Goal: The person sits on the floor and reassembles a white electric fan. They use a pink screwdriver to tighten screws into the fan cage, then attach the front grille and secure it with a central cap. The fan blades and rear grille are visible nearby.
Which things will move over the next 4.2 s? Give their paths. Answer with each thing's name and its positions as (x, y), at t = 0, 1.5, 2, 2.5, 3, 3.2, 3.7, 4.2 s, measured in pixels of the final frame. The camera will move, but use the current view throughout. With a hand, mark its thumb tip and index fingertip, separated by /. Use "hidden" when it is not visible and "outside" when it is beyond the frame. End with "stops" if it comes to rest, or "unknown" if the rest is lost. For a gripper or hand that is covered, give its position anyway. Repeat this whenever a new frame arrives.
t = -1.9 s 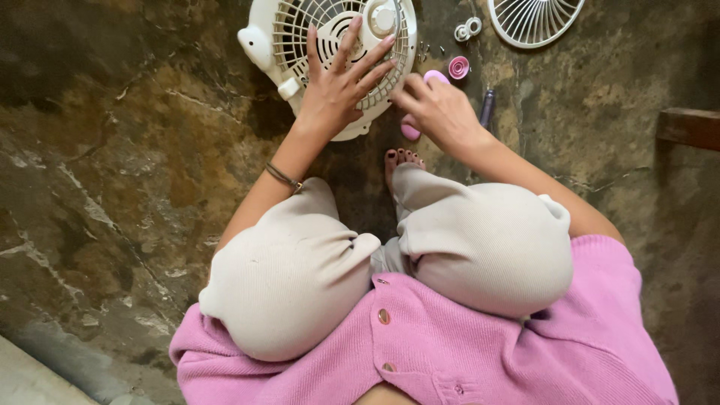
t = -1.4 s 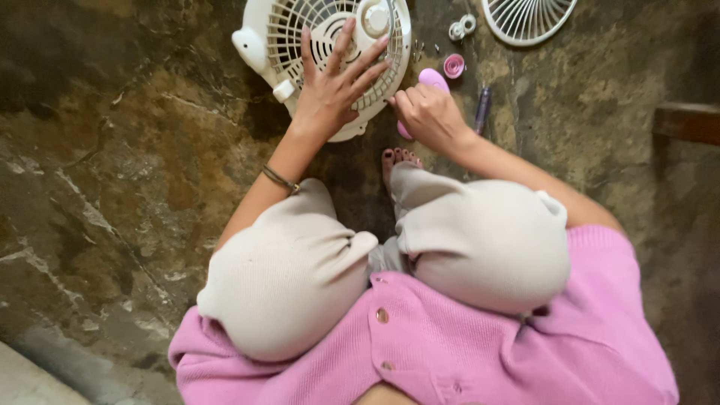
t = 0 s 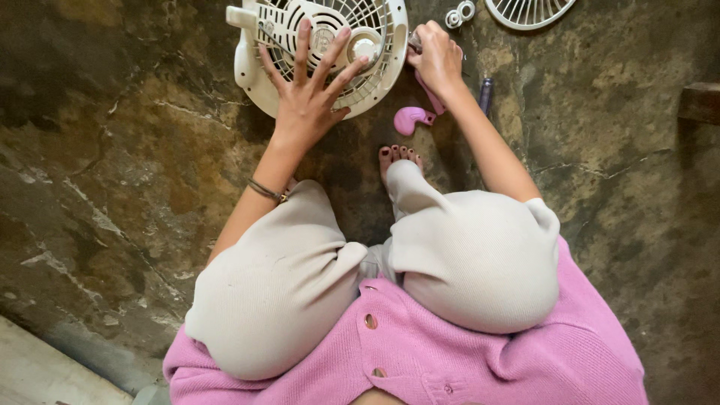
small clear-handled screwdriver with red shaft: (414, 40) (415, 79) (411, 106) (407, 106) (400, 111) (389, 110) (387, 111) (395, 109)
right hand: (409, 52)/(421, 41) (412, 87)/(413, 78) (417, 113)/(423, 97) (409, 114)/(414, 97) (398, 117)/(405, 102) (388, 124)/(381, 107) (394, 124)/(384, 100) (404, 126)/(402, 90)

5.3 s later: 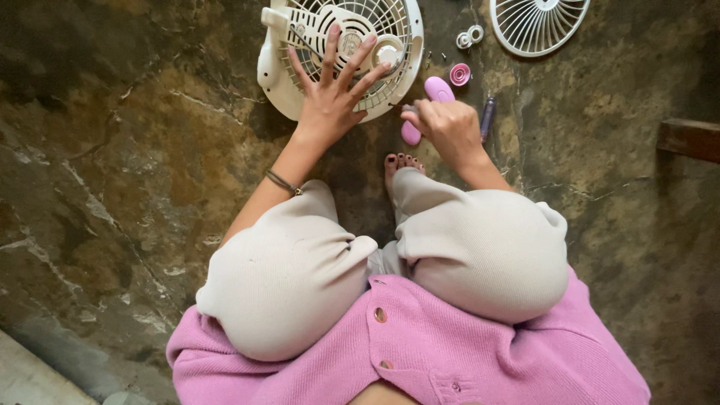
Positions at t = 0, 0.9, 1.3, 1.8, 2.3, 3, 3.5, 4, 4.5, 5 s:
right hand: (405, 117)/(416, 102) (409, 121)/(412, 86) (419, 117)/(409, 105) (429, 124)/(420, 108) (429, 127)/(419, 112) (426, 126)/(421, 111) (429, 125)/(419, 109) (419, 119)/(407, 103) (398, 113)/(417, 111) (394, 118)/(414, 109)

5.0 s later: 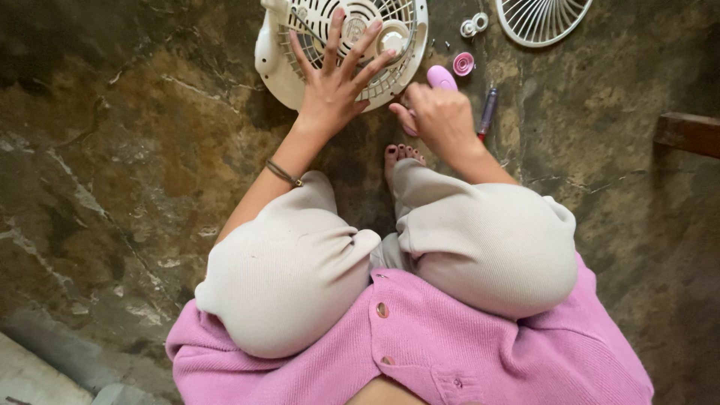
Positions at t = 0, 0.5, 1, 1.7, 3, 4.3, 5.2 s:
right hand: (395, 110)/(416, 101) (401, 109)/(418, 102) (401, 112)/(422, 103) (415, 122)/(411, 103) (410, 108)/(427, 105) (415, 116)/(409, 110) (401, 100)/(421, 94)

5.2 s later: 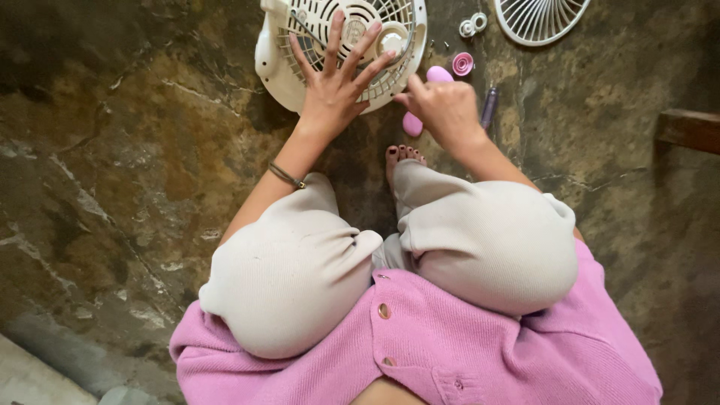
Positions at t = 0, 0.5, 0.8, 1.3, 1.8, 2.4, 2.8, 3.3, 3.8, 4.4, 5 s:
white fan body with rear cage: (341, 38) (342, 36) (344, 36) (343, 35) (344, 38) (345, 35) (345, 36) (345, 36) (340, 37) (332, 38) (321, 39)
small clear-handled screwdriver with red shaft: (402, 96) (403, 94) (409, 94) (404, 93) (408, 93) (422, 100) (420, 104) (414, 101) (410, 98) (407, 88) (397, 92)
left hand: (367, 98)/(394, 51) (368, 98)/(394, 51) (367, 94)/(395, 52) (367, 98)/(394, 51) (367, 98)/(395, 52) (369, 98)/(391, 52) (373, 96)/(393, 52) (366, 102)/(394, 53) (361, 100)/(370, 99) (362, 113)/(350, 95) (363, 101)/(355, 85)
right hand: (401, 100)/(421, 93) (407, 103)/(433, 101) (421, 109)/(410, 98) (415, 114)/(407, 101) (418, 104)/(415, 98) (427, 111)/(436, 98) (421, 113)/(430, 106) (415, 111)/(423, 104) (409, 106)/(418, 99) (408, 93)/(418, 85) (402, 96)/(412, 90)

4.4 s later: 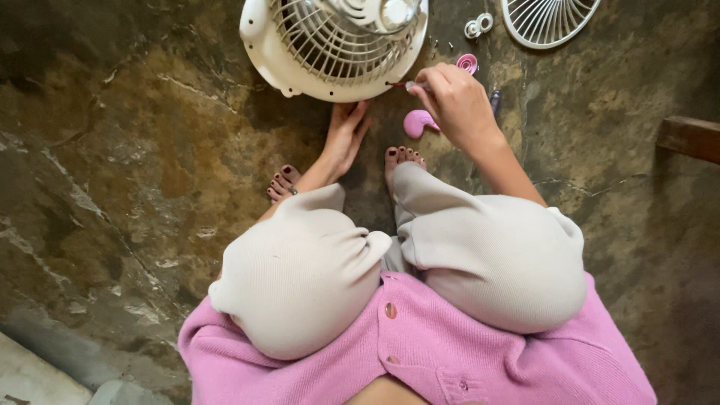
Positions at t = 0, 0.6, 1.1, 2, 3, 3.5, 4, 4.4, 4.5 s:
small clear-handled screwdriver with red shaft: (413, 87) (403, 90) (408, 91) (403, 99) (409, 94) (412, 93) stops
left hand: (362, 109)/(351, 90) (364, 97)/(357, 80) (375, 96)/(371, 84) (356, 90)/(376, 13) (363, 92)/(384, 20) stops
right hand: (413, 92)/(423, 84) (408, 96)/(418, 89) (412, 97)/(421, 91) (410, 118)/(415, 104) (404, 99)/(418, 92) (408, 97)/(430, 93) (417, 90)/(441, 81) (412, 100)/(426, 90) (413, 104)/(435, 99)

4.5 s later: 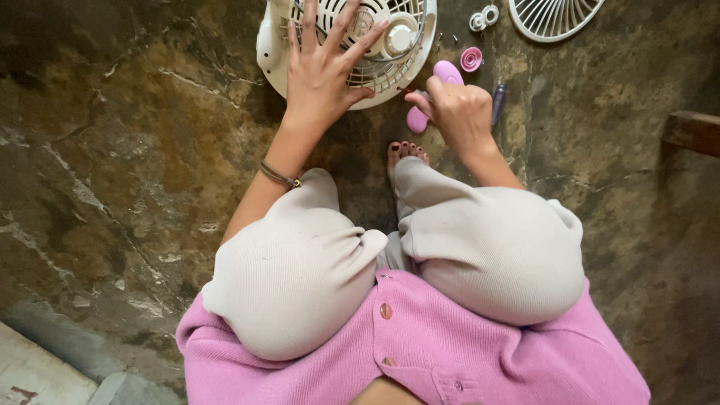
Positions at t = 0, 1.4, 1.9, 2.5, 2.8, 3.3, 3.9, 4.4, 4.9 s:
small clear-handled screwdriver with red shaft: (420, 93) (428, 95) (418, 94) (435, 93) (432, 101) (431, 106) (419, 102) (417, 98) (413, 94)
right hand: (416, 103)/(439, 98) (424, 113)/(432, 81) (422, 100)/(442, 98) (445, 79)/(448, 85) (449, 106)/(452, 91) (437, 112)/(444, 109) (420, 113)/(426, 103) (430, 117)/(420, 102) (413, 96)/(436, 103)

